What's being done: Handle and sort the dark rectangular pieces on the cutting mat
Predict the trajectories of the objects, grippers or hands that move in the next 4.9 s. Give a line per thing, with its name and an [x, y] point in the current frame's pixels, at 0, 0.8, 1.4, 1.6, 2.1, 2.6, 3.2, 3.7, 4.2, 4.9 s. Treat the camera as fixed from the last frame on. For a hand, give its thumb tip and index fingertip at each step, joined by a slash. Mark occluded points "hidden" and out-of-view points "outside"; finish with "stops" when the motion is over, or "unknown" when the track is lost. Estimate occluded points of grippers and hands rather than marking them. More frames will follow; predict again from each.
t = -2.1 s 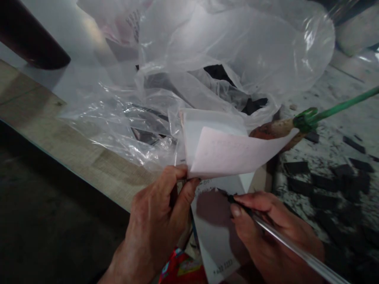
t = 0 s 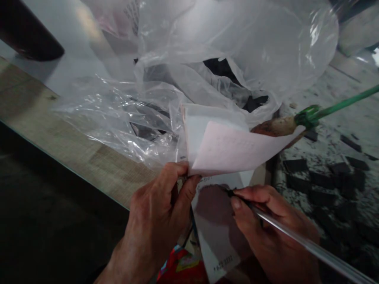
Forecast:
small white notepad: [219, 187] [219, 187] [219, 186] [218, 185] [218, 185] [218, 189] [221, 192] hidden [108, 67] [73, 51]
clear ballpoint pen: [289, 234] [292, 231] [294, 231] [292, 230] [292, 230] [258, 248] outside [290, 221] [334, 171] [114, 49]
right hand: [236, 198]/[236, 201] [239, 196]/[239, 204] [241, 199]/[242, 206] [241, 195]/[242, 202] [241, 196]/[241, 202] [247, 239]/[247, 250] outside unknown

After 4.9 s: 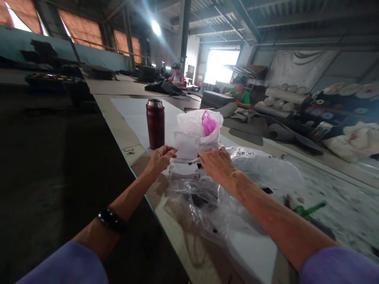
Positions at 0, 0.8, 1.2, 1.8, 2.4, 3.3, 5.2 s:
clear ballpoint pen: [200, 159] [204, 167] [206, 175] [202, 185] [206, 170] [208, 165] hidden
left hand: [177, 148]/[176, 151] [182, 162]/[178, 168] [179, 147]/[187, 153] [183, 149]/[187, 150] [184, 146]/[195, 150] [197, 156]/[201, 163] outside
right hand: [203, 158]/[203, 160] [205, 167]/[204, 169] [200, 176]/[194, 170] [199, 190]/[190, 183] [198, 171]/[194, 170] [193, 169]/[194, 170] unknown

